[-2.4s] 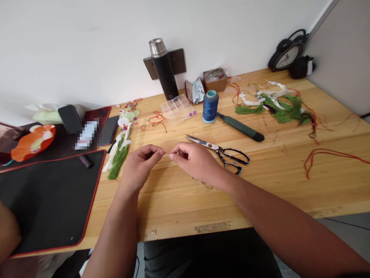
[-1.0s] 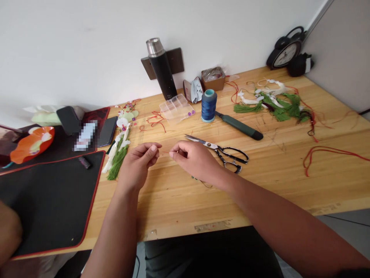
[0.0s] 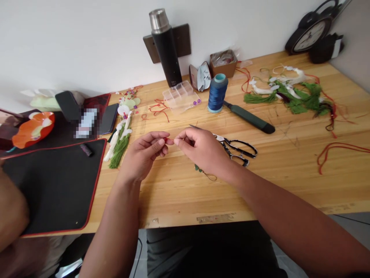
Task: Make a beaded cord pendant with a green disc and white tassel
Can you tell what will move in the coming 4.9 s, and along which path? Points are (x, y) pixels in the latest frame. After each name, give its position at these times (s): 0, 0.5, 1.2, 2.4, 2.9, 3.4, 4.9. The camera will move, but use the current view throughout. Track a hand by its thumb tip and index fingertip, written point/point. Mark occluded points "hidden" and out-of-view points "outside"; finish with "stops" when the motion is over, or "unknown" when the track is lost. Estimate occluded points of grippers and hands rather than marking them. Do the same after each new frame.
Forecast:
green disc pendant on beaded cord: (197, 168) (196, 166) (197, 168) (198, 170) (209, 176) stops

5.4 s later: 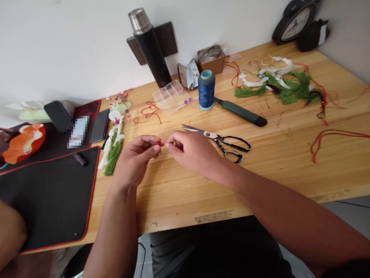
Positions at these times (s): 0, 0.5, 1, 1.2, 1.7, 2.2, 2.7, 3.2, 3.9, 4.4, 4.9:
small red bead: (160, 144) (162, 144) (162, 146) (162, 146) (164, 146) (164, 145) (165, 144) (164, 145) (167, 150) (164, 146) (163, 148)
green disc pendant on beaded cord: (205, 177) (205, 177) (205, 177) (205, 177) (196, 172) (191, 166) (190, 165) (190, 165) (185, 163) (175, 161) (171, 162)
left hand: (162, 148)/(159, 141) (166, 150)/(161, 143) (166, 151)/(162, 144) (167, 150)/(162, 144) (170, 149)/(164, 145) (170, 150)/(167, 144) (168, 147)/(163, 144) (165, 144)/(161, 146) (160, 142)/(158, 145) (154, 141)/(155, 145) (149, 139)/(151, 145)
right hand: (169, 145)/(168, 148) (168, 145)/(168, 149) (167, 146)/(167, 150) (167, 146)/(167, 150) (166, 148)/(168, 152) (166, 147)/(168, 151) (166, 144)/(167, 149) (165, 146)/(168, 150) (163, 146)/(164, 151) (163, 145)/(163, 151) (163, 149)/(161, 151)

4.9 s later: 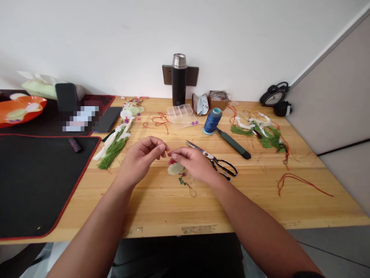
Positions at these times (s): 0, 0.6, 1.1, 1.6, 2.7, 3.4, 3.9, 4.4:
green disc pendant on beaded cord: (176, 168) (171, 165) (170, 164) (172, 164) (172, 146) (165, 146) stops
left hand: (168, 144)/(165, 149) (170, 147)/(167, 152) (174, 150)/(170, 154) (170, 145)/(168, 147) (167, 143)/(176, 147) (161, 139)/(162, 136) (153, 134)/(153, 133) (159, 150)/(161, 148)

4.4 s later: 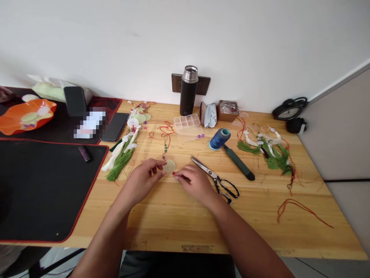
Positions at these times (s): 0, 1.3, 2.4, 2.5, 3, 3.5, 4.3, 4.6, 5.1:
left hand: (165, 170)/(166, 165) (174, 173)/(170, 176) (179, 173)/(173, 176) (179, 174)/(174, 176) (177, 172)/(173, 174) (176, 172)/(172, 174) (176, 170)/(172, 171) (173, 168)/(171, 170) (172, 166)/(171, 168)
right hand: (175, 176)/(173, 178) (174, 177)/(172, 175) (172, 174)/(172, 175) (172, 174)/(172, 175) (176, 171)/(174, 171) (187, 182)/(183, 182) (206, 162)/(201, 161) (191, 169)/(188, 168) (174, 167)/(172, 166)

